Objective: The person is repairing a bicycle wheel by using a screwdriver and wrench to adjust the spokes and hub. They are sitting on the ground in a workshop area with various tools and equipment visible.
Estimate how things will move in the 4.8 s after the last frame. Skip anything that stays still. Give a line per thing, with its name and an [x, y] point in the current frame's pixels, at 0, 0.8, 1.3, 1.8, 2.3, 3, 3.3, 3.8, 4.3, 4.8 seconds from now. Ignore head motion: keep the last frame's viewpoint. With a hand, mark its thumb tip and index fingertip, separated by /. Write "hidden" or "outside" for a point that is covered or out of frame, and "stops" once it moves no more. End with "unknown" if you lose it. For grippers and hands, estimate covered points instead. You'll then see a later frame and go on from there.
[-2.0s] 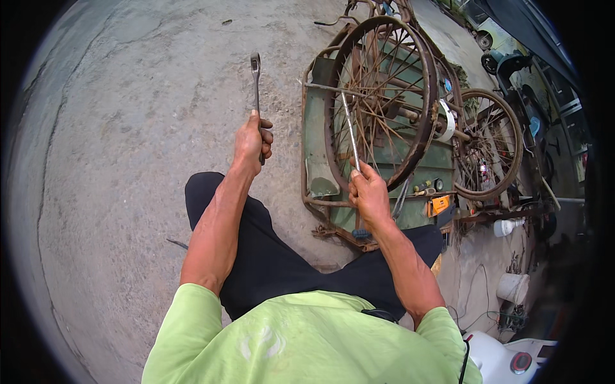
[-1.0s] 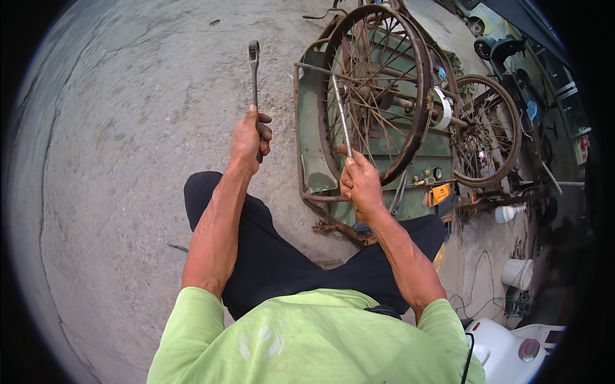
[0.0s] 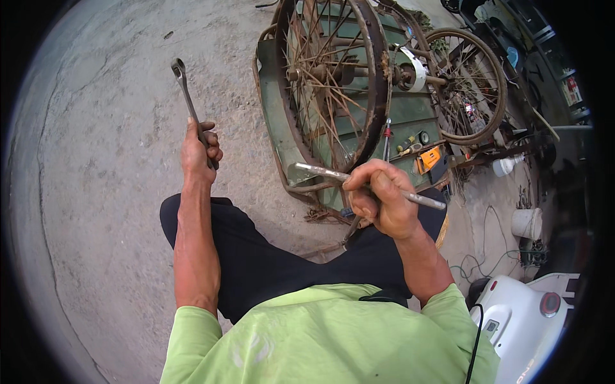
dark steel ratchet wrench: [192, 112] [209, 108] [221, 107] [218, 103] [187, 111] [185, 115] [187, 117] [193, 116] [198, 115] [200, 114]
T-handle socket wrench: [369, 188] [405, 188] [394, 204] stops
red-handled screwdriver: [387, 140] [387, 140] [388, 135] [429, 66] [203, 103] [241, 88] [244, 83] [247, 81] [242, 80] [242, 79]
left hand: [189, 119]/[212, 126] [207, 113]/[225, 123] [220, 110]/[235, 125] [217, 107]/[234, 120] [191, 119]/[207, 128] [185, 119]/[205, 127] [186, 120]/[207, 129] [188, 121]/[212, 130] [193, 124]/[218, 133] [197, 124]/[220, 133]
right hand: [372, 172]/[342, 182] [424, 157]/[417, 160] [381, 144]/[391, 140] [447, 57]/[439, 50] [193, 136]/[205, 117] [232, 103]/[243, 95] [235, 101]/[248, 91] [238, 96]/[257, 88] [234, 96]/[252, 90] [233, 94]/[252, 88]

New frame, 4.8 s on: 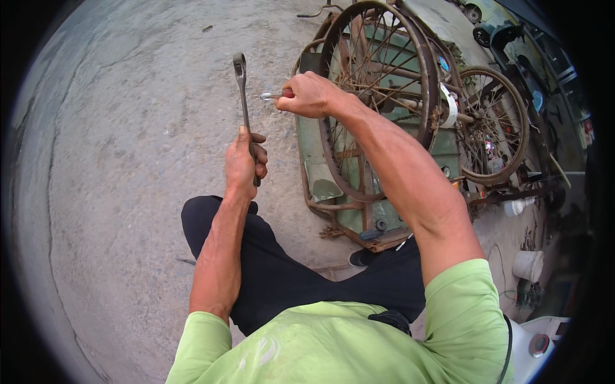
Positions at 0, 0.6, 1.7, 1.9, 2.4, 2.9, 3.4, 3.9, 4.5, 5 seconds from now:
dark steel ratchet wrench: [246, 117] [245, 111] [212, 119] [225, 118] [226, 118] [233, 114] [232, 115] [234, 116] [238, 117] [249, 109]
red-handled screwdriver: [306, 94] [310, 93] [306, 98] [292, 111] [295, 161] [287, 129] [282, 147] [299, 105] [315, 76] [317, 86]
left hand: [242, 126]/[263, 140] [246, 129]/[264, 140] [214, 130]/[236, 141] [222, 127]/[244, 138] [223, 126]/[245, 138] [235, 125]/[251, 135] [231, 125]/[249, 134] [230, 124]/[253, 137] [234, 125]/[255, 139] [250, 126]/[268, 142]
right hand: [284, 103]/[301, 101] [287, 103]/[300, 102] [284, 108]/[301, 107] [268, 130]/[285, 122] [267, 178]/[275, 166] [258, 152]/[270, 137] [257, 170]/[266, 156] [270, 116]/[282, 110] [284, 72]/[303, 76] [291, 84]/[308, 86]

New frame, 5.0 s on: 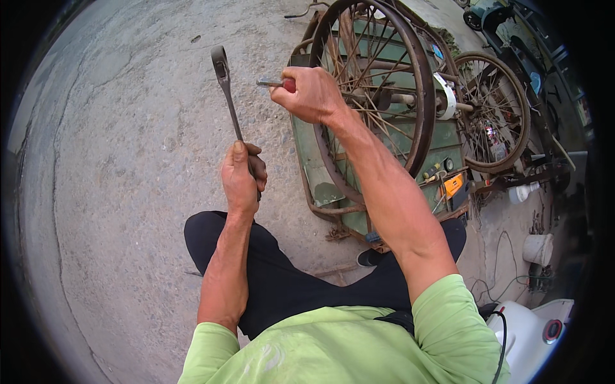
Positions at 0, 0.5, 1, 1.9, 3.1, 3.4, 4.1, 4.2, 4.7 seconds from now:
dark steel ratchet wrench: [235, 124] [235, 125] [253, 122] [250, 127] [235, 130] [267, 131] [257, 125] [240, 123] [234, 123]
red-handled screwdriver: [306, 89] [308, 94] [314, 94] [309, 102] [309, 99] [309, 100] [307, 99] [308, 100] [320, 138]
left hand: [238, 142]/[259, 155] [235, 142]/[254, 154] [252, 140]/[269, 155] [248, 141]/[266, 155] [235, 149]/[259, 155] [260, 150]/[271, 162] [252, 150]/[261, 159] [244, 149]/[258, 159] [236, 139]/[254, 156]
right hand: [275, 93]/[294, 93] [277, 100]/[288, 96] [277, 101]/[296, 97] [275, 111]/[292, 103] [277, 110]/[296, 102] [279, 108]/[296, 103] [283, 105]/[298, 101] [285, 104]/[299, 100] [285, 150]/[304, 142]

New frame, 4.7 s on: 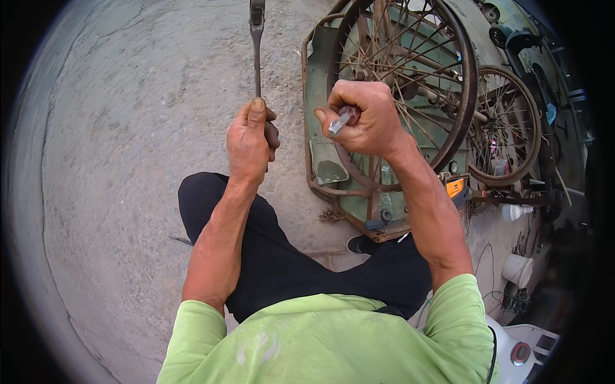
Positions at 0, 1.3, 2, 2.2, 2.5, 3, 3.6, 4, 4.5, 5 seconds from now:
dark steel ratchet wrench: [258, 79] [264, 85] [274, 88] [273, 88] [269, 88] [279, 90] [294, 103] [302, 111] [320, 116] [324, 121]
red-handled screwdriver: [356, 113] [335, 151] [333, 120] [339, 122] [333, 137] [312, 200] [357, 236] [353, 227] [373, 218] [375, 218]
left hand: [257, 97]/[272, 119] [261, 101]/[274, 124] [269, 101]/[281, 123] [269, 100]/[281, 124] [265, 102]/[277, 126] [274, 103]/[283, 126] [290, 112]/[295, 134] [297, 115]/[300, 132] [318, 123]/[317, 138] [323, 123]/[325, 134]
right hand: [314, 118]/[337, 114] [303, 179]/[323, 172] [292, 146]/[316, 131] [299, 149]/[324, 137] [300, 163]/[321, 154] [294, 223]/[301, 212] [345, 241]/[347, 237] [345, 232]/[345, 228] [368, 219]/[363, 219] [369, 218]/[365, 218]

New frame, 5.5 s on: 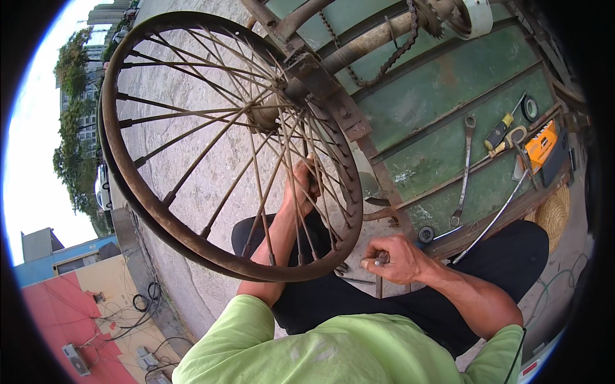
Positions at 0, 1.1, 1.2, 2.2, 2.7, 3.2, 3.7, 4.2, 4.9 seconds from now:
dark steel ratchet wrench: [306, 152] [307, 152] [307, 151] [265, 154] [20, 184] hidden hidden hidden hidden
red-handled screwdriver: [381, 259] [382, 261] [382, 260] [402, 225] [445, 183] [442, 84] [396, 25] [339, 46] [329, 43]
left hand: [308, 153]/[316, 166] [309, 153]/[317, 165] [309, 153]/[317, 165] [274, 161]/[284, 167] [29, 183]/[50, 160] unknown
right hand: [365, 265]/[371, 260] [367, 268]/[371, 260] [367, 268]/[371, 260] [379, 227]/[386, 233] [467, 131]/[456, 149] [487, 40]/[461, 61] outside outside/[339, 28] [321, 15]/[320, 39]

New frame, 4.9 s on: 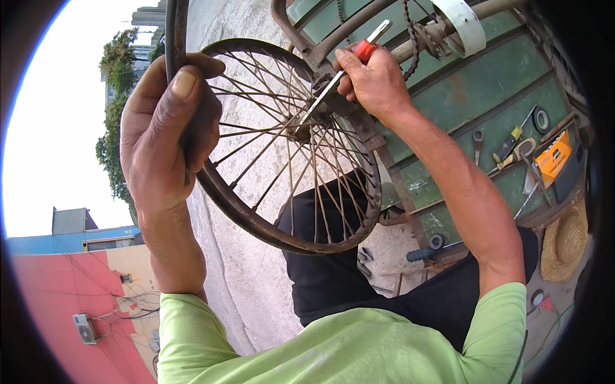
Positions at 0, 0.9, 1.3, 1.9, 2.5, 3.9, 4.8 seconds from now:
dark steel ratchet wrench: [176, 48] [313, 21] [351, 18] outside outside [333, 25] [336, 26]
left hand: [183, 72]/[216, 61] [309, 56]/[306, 13] [307, 36]/[338, 7] outside [337, 16]/outside [313, 43]/[335, 11] [316, 45]/[341, 12]
right hand: [336, 50]/[338, 67] [337, 51]/[340, 67] [337, 50]/[341, 65] [337, 54]/[346, 60] [343, 51]/[348, 62] [331, 59]/[338, 66] [322, 64]/[330, 71]

